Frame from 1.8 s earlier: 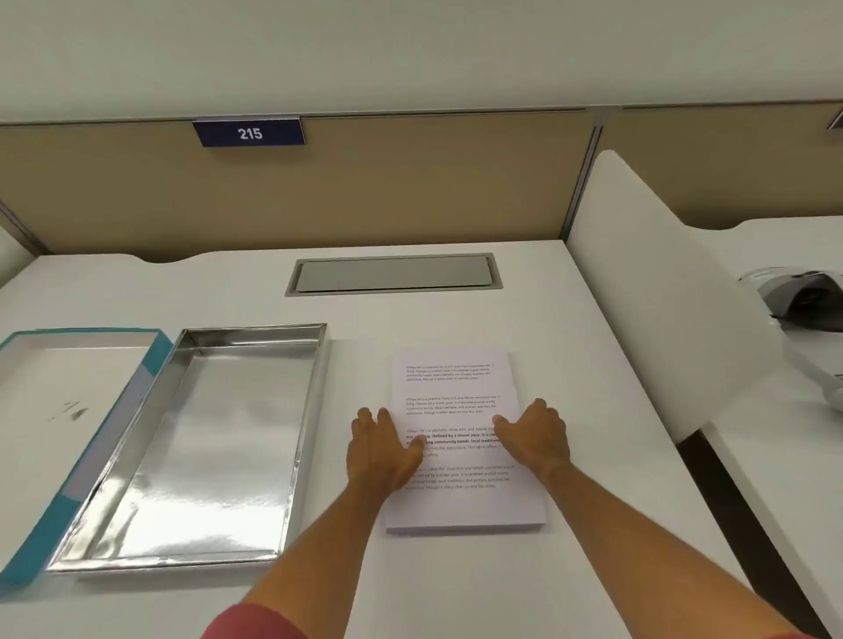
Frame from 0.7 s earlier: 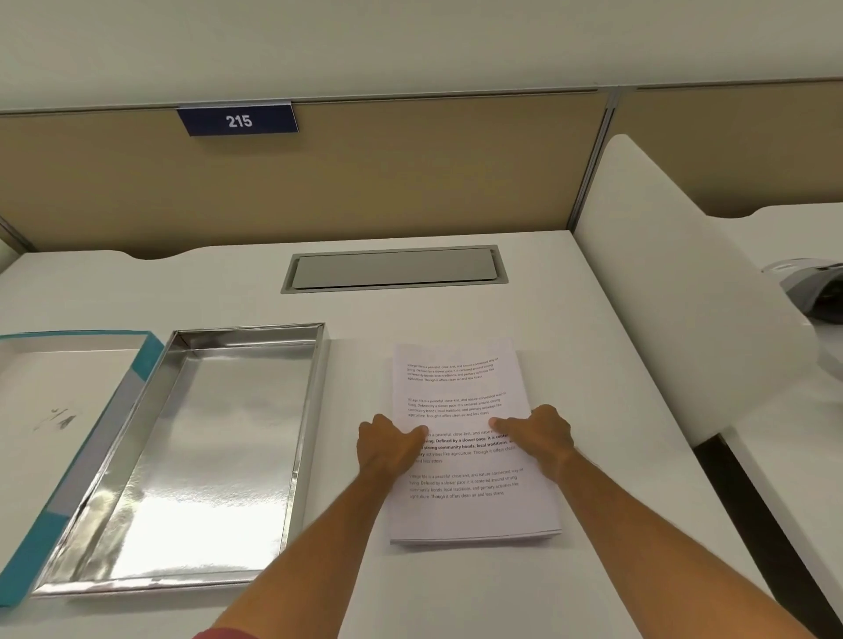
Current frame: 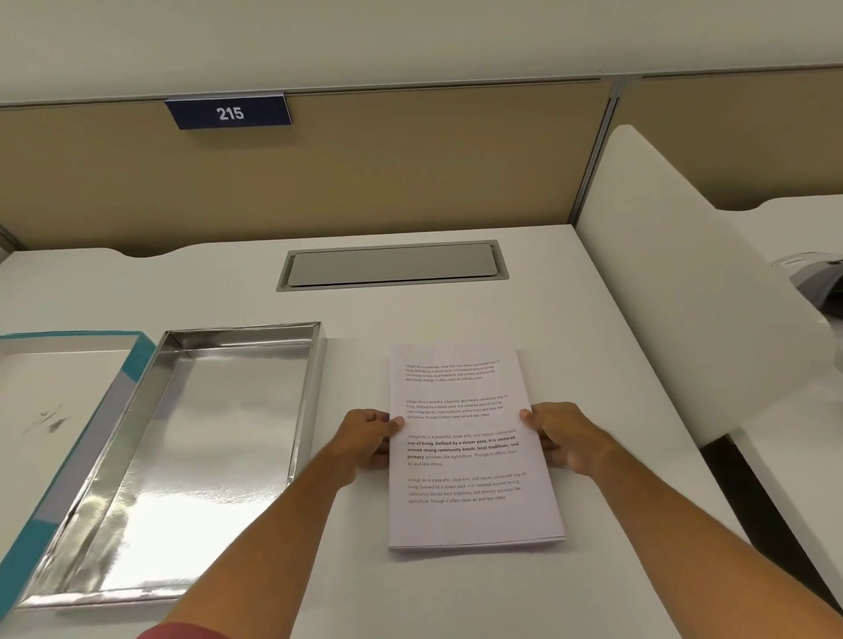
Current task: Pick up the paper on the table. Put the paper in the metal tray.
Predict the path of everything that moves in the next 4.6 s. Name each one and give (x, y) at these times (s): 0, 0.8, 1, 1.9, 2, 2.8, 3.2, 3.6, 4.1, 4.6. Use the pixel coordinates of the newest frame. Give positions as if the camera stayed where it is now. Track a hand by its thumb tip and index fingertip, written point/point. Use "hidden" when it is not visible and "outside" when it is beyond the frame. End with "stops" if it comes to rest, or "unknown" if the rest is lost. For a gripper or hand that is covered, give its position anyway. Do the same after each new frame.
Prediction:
stack of printed paper: (465, 437) (453, 362) (454, 368) (457, 370) (457, 366) (453, 370) (393, 360) (261, 355) (182, 409) (198, 439)
left hand: (401, 423)/(400, 428) (378, 371)/(373, 359) (378, 373)/(371, 358) (379, 362)/(373, 349) (377, 353)/(370, 338) (369, 355)/(365, 344) (291, 337)/(291, 328) (148, 332)/(146, 324) (108, 373)/(106, 372) (148, 407)/(134, 414)
right hand: (523, 417)/(519, 423) (532, 364)/(528, 352) (530, 365)/(528, 351) (529, 363)/(528, 349) (532, 359)/(531, 344) (531, 351)/(530, 338) (479, 319)/(476, 307) (343, 308)/(344, 298) (257, 373)/(245, 379) (252, 396)/(252, 401)

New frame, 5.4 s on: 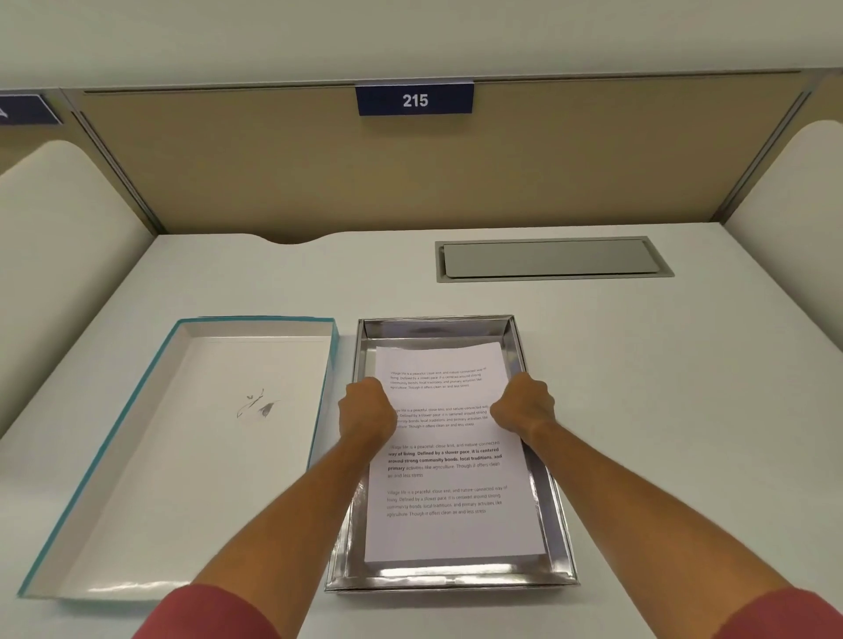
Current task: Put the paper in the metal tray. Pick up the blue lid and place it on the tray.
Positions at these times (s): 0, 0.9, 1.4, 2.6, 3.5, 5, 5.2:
left hand: (382, 407)/(376, 400) (426, 555)/(388, 446) (412, 562)/(392, 450) (441, 451)/(387, 427) (403, 417)/(389, 414) (337, 436)/(307, 387) (326, 440)/(317, 422)
right hand: (502, 408)/(510, 396) (485, 564)/(499, 444) (500, 566)/(495, 450) (469, 457)/(494, 428) (479, 429)/(477, 427) (353, 439)/(396, 365) (350, 440)/(397, 370)

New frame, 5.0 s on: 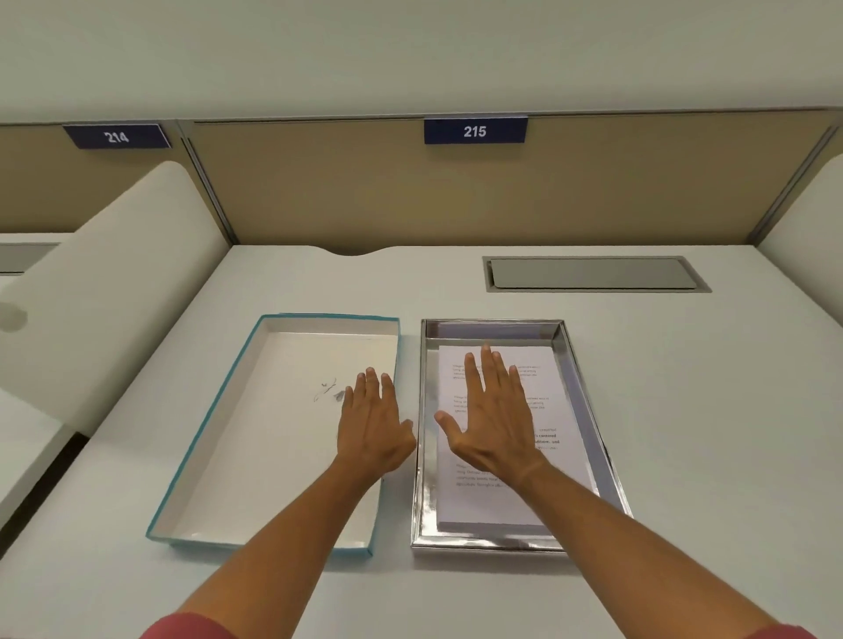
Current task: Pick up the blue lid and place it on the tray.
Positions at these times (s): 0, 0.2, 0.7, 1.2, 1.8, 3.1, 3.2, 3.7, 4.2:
blue and white box lid: (300, 419) (300, 419) (296, 418) (302, 362) (381, 286) (523, 378) (521, 379) (500, 389) (506, 405)
left hand: (414, 414)/(386, 371) (403, 418)/(392, 404) (381, 411)/(378, 418) (319, 309)/(322, 306) (266, 242)/(294, 238) (430, 366)/(424, 382) (433, 371)/(426, 385) (424, 380)/(416, 388) (432, 393)/(419, 398)
right hand: (437, 411)/(470, 352) (433, 412)/(470, 356) (439, 415)/(475, 361) (427, 380)/(453, 331) (465, 325)/(447, 337) (622, 369)/(622, 378) (619, 370)/(620, 377) (593, 374)/(598, 384) (592, 396)/(602, 405)

